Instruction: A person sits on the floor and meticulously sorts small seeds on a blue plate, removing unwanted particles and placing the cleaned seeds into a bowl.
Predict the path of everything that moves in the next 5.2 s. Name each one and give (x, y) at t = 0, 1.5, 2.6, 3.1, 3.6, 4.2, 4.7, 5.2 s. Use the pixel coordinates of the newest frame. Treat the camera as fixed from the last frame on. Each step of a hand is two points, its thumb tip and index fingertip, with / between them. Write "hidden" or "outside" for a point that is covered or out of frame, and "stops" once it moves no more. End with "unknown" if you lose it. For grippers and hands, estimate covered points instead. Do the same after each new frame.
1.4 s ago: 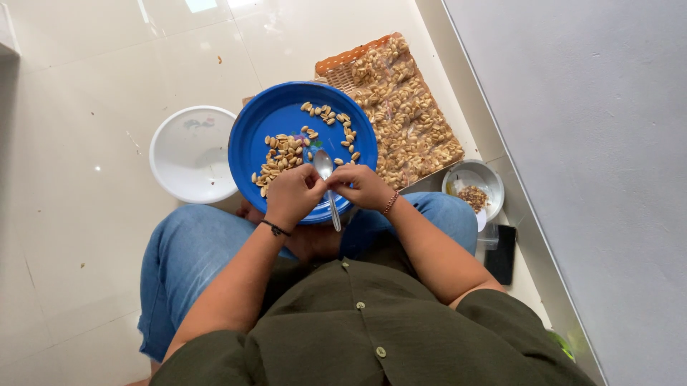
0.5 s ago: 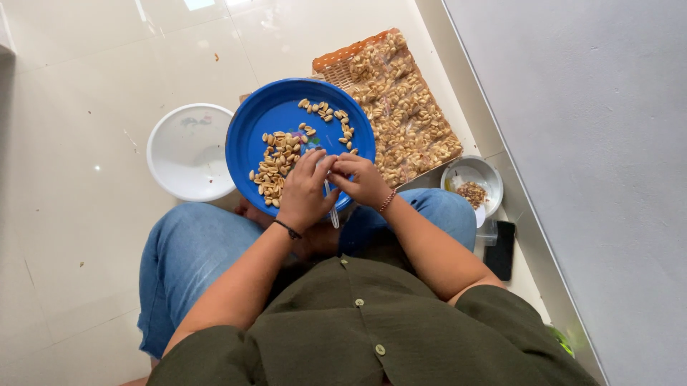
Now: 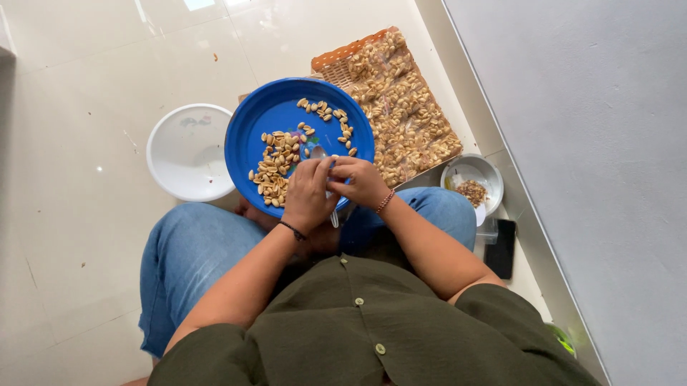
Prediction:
metal spoon: (326, 187) (372, 147) (349, 169) (348, 140) (344, 134) (319, 161) (354, 135) (316, 149)
small clear plastic bag: (328, 175) (267, 153) (287, 155) (297, 157) (290, 154) (275, 155) (288, 154) (293, 159)
left hand: (335, 187)/(332, 158) (278, 149)/(268, 146) (299, 150)/(285, 147) (309, 159)/(297, 151) (300, 156)/(288, 148) (288, 150)/(272, 147) (301, 153)/(286, 145) (309, 157)/(291, 148)
right hand: (326, 182)/(333, 184) (384, 146)/(383, 145) (383, 154)/(374, 156) (387, 128)/(378, 128) (372, 135)/(361, 136) (338, 144)/(330, 148) (395, 119)/(382, 123) (342, 154)/(332, 151)

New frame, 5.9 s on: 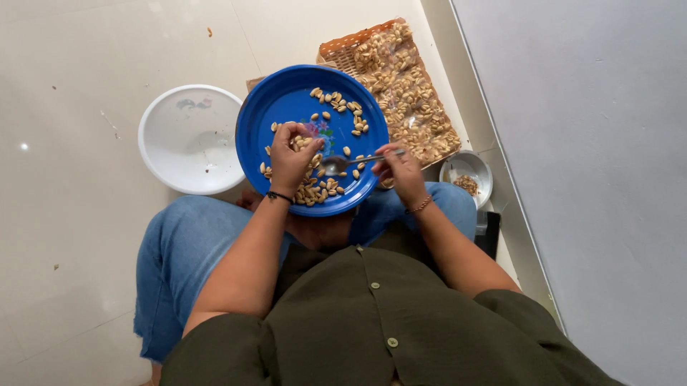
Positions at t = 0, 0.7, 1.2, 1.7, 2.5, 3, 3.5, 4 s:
metal spoon: (363, 160) (358, 134) (383, 159) (360, 173) (350, 177) stops
small clear plastic bag: (302, 143) (309, 143) (308, 139) (312, 139) (326, 136) stops
left hand: (323, 140)/(306, 133) (331, 145)/(308, 128) (321, 133)/(317, 123) (324, 138)/(319, 121) (333, 138)/(333, 121) (328, 132)/(329, 125) stops
right hand: (388, 149)/(380, 151) (393, 134)/(381, 134) (410, 159)/(403, 156) (376, 191)/(373, 177) (341, 145)/(339, 118) (326, 138)/(326, 123) (332, 131)/(333, 127) (333, 128)/(339, 130)

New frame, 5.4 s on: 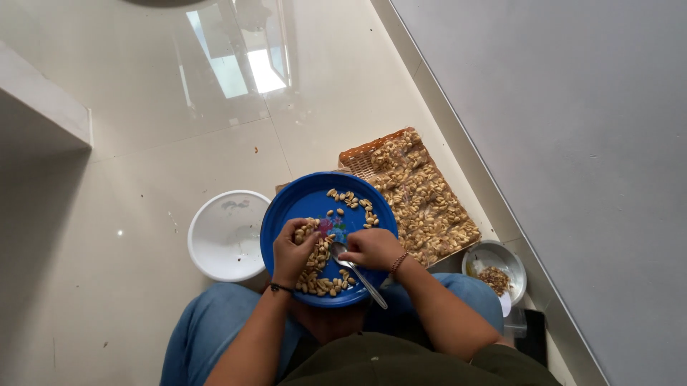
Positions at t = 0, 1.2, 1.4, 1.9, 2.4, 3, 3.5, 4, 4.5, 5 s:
metal spoon: (359, 274) (348, 265) (360, 243) (356, 229) (354, 258) stops
small clear plastic bag: (305, 232) (306, 230) (307, 235) (313, 241) (320, 240) (334, 255) (332, 250) (329, 252) (337, 256) (386, 170)
left hand: (316, 233)/(310, 223) (311, 231)/(303, 223) (315, 235)/(306, 225) (321, 240)/(310, 229) (326, 239)/(326, 232) (345, 259)/(342, 248) (336, 257)/(337, 246) (344, 266)/(342, 236) (337, 266)/(346, 254) (328, 242)/(321, 215)
right hand: (342, 256)/(359, 252) (351, 265)/(350, 261) (367, 248)/(363, 244) (365, 232)/(358, 227) (364, 261)/(356, 255) (342, 256)/(343, 241) (338, 254)/(339, 242) (338, 251)/(338, 242) (335, 261)/(337, 232) (397, 167)/(399, 164)

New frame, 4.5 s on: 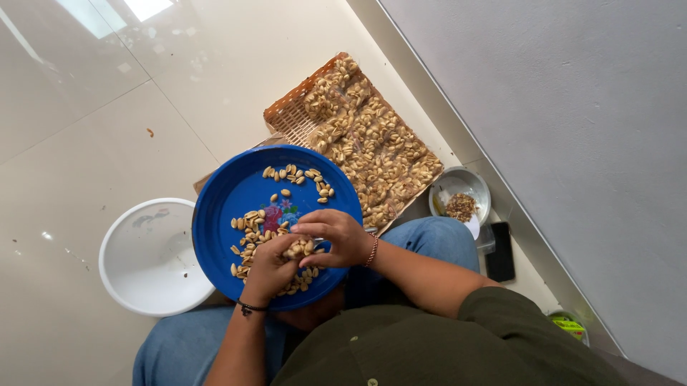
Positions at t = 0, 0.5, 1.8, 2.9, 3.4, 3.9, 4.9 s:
small clear plastic bag: (299, 249) (329, 131) (334, 138) (348, 158) hidden hidden hidden
small clear plastic bag: hidden hidden hidden (204, 248) (248, 240) (334, 214) (321, 233)
left hand: (302, 255)/(309, 240) (284, 239)/(267, 211) (239, 231)/(229, 218) (191, 245)/(191, 244) (208, 247)/(224, 257) (312, 232)/(299, 209) (321, 236)/(319, 241)
right hand: (298, 263)/(292, 232) (342, 124)/(343, 120) (348, 144)/(348, 131) (389, 189)/(386, 187) (372, 195)/(367, 193) (340, 210)/(336, 216) (320, 240)/(327, 232)

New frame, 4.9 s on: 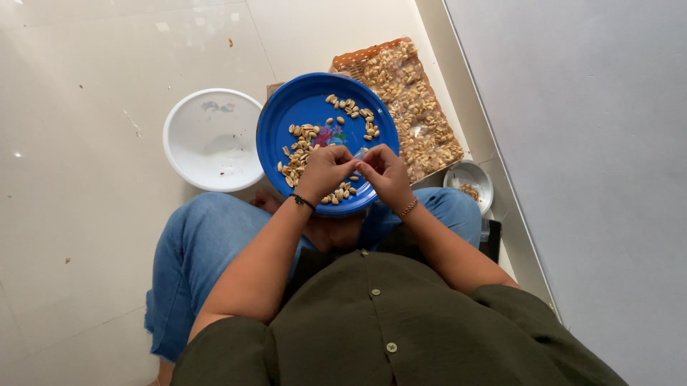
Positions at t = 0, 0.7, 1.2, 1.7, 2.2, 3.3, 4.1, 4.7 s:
metal spoon: hidden hidden hidden hidden hidden (363, 165) (368, 141) (342, 171)
small clear plastic bag: (360, 160) (359, 175) (361, 179) (360, 175) (360, 169) (338, 146) (290, 132) (295, 136)
left hand: (358, 163)/(355, 167) (360, 160)/(352, 176) (362, 162)/(349, 181) (358, 165)/(342, 183) (367, 181)/(372, 141) (338, 161)/(343, 141) (290, 135)/(286, 119) (296, 141)/(289, 122)
right hand: (358, 164)/(366, 160) (359, 169)/(360, 165) (364, 170)/(364, 169) (364, 172)/(356, 171) (364, 169)/(361, 166) (378, 164)/(374, 153) (389, 152)/(380, 145) (368, 175)/(355, 169)

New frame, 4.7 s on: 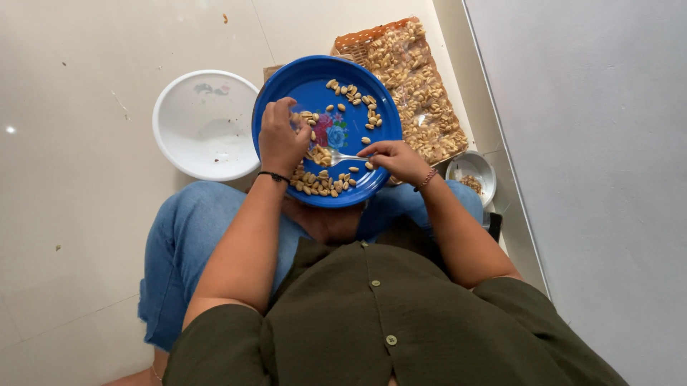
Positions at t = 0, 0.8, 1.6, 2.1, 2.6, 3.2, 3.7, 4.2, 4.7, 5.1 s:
metal spoon: (347, 158) (365, 130) (404, 107) (346, 136) (387, 157) (363, 148) (386, 118) (356, 141) (378, 156) (374, 146)
small clear plastic bag: (299, 120) (335, 129) (306, 121) (287, 118) (292, 121) (315, 125) (329, 127) (327, 134) stops
left hand: (300, 125)/(294, 105) (334, 144)/(337, 125) (304, 123)/(302, 108) (295, 114)/(287, 100) (301, 116)/(293, 106) (322, 121)/(316, 105) (332, 133)/(326, 121) (331, 137)/(329, 118) (333, 136)/(326, 118) (330, 134)/(323, 118)
right hand: (374, 162)/(361, 156) (385, 129)/(374, 118) (414, 111)/(405, 103) (356, 138)/(344, 129) (394, 138)/(388, 152) (381, 136)/(365, 141) (411, 106)/(390, 110) (365, 148)/(356, 143) (388, 139)/(378, 152) (394, 130)/(377, 139)

